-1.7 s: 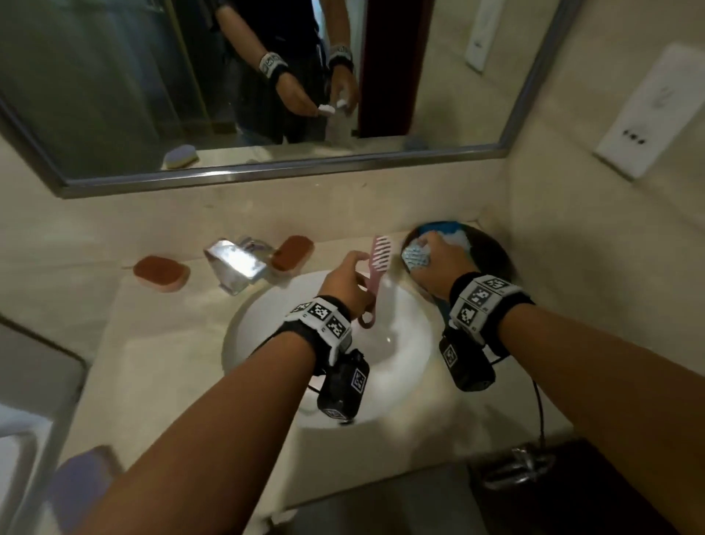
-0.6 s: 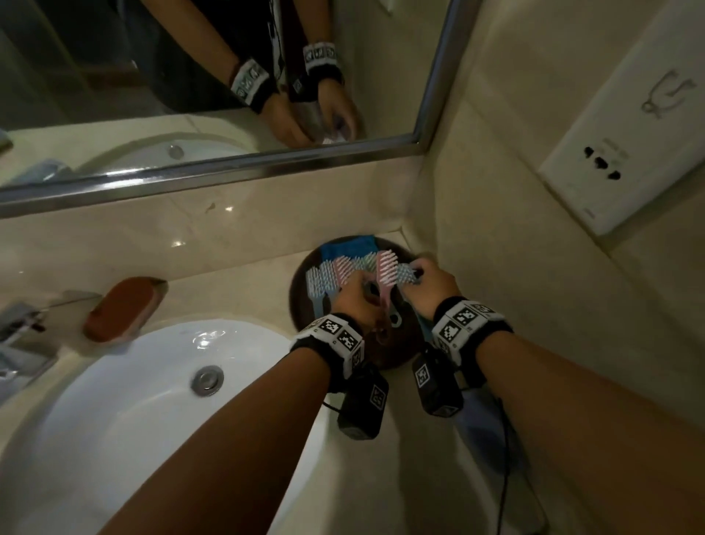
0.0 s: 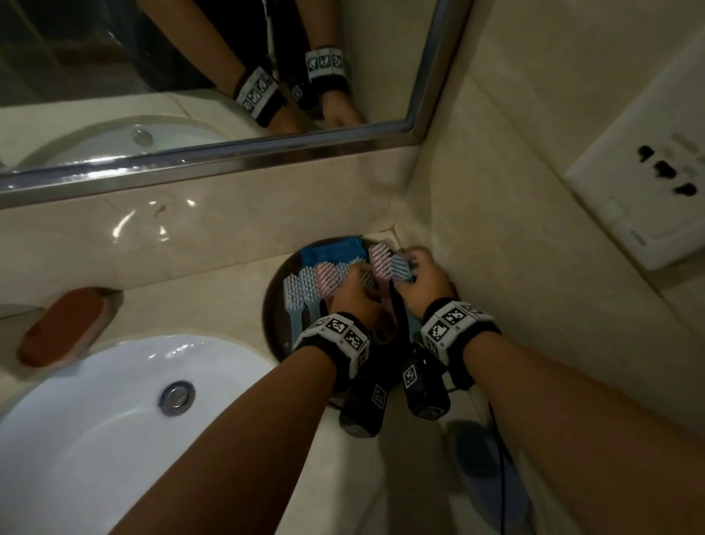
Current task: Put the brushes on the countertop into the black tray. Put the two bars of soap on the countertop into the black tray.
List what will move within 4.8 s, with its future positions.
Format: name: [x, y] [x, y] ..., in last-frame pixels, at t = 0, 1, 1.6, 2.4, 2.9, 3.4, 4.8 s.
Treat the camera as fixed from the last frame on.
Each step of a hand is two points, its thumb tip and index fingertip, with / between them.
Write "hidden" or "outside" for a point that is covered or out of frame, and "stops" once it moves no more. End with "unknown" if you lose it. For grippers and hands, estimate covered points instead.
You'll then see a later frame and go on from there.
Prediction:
blue brush: [403, 274] [390, 275] [392, 262] [385, 277] hidden hidden hidden
left hand: [384, 301]/[376, 274] [380, 288]/[373, 254] [378, 299]/[375, 256] [354, 298]/[344, 247] [152, 358]/[116, 262] outside outside
right hand: [399, 277]/[402, 259] [397, 282]/[393, 265] [400, 280]/[400, 255] [388, 281]/[388, 269] [275, 321]/[274, 247] outside outside

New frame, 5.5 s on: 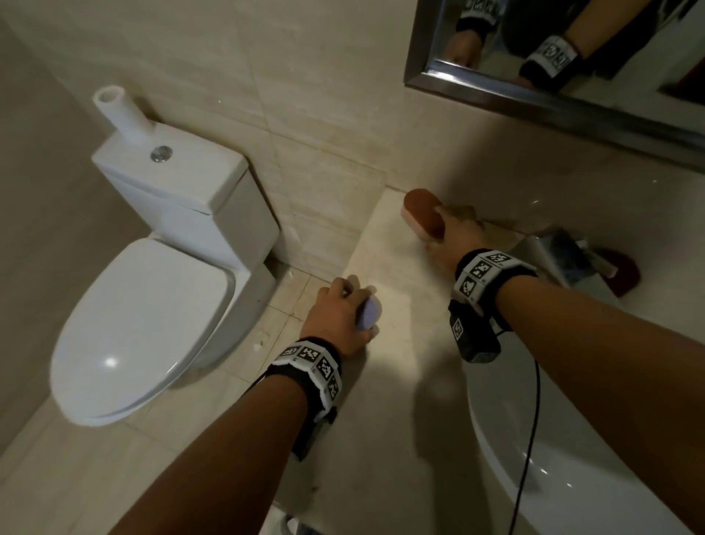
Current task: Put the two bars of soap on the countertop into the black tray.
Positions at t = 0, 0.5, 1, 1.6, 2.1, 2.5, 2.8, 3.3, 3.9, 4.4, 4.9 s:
purple-topped soap bar: [366, 311] [362, 305] [379, 290] [626, 327] outside outside outside outside outside outside outside
orange-topped soap bar: [424, 214] [411, 223] [427, 257] outside outside outside outside outside outside outside outside
left hand: [379, 329]/[370, 285] [372, 322]/[370, 280] [382, 317]/[379, 264] [620, 367]/[619, 297] outside outside outside outside outside outside outside/[701, 316]
right hand: [425, 243]/[436, 207] [401, 238]/[422, 221] [409, 268]/[437, 237] [700, 355]/outside outside outside outside outside outside outside outside

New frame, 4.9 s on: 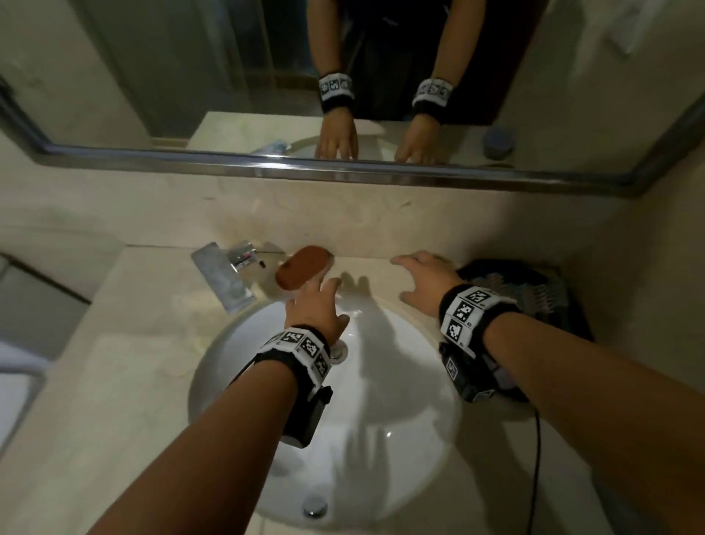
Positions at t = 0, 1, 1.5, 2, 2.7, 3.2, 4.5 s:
orange-topped soap bar: [304, 268] [333, 273] [447, 305] [493, 351] [471, 344] stops
purple-topped soap bar: [659, 532] [659, 532] [659, 532] [659, 532] [659, 532] [645, 520] [578, 365]
left hand: [346, 314]/[337, 275] [318, 297]/[305, 260] [431, 328]/[421, 287] [477, 364]/[475, 328] [614, 476]/[637, 427] [614, 508]/[643, 465] [561, 376]/[555, 335]
right hand: [399, 294]/[391, 258] [339, 274]/[338, 240] [459, 332]/[460, 287] [504, 380]/[511, 337] [637, 493]/[649, 443] outside/[641, 494] [571, 375]/[573, 339]

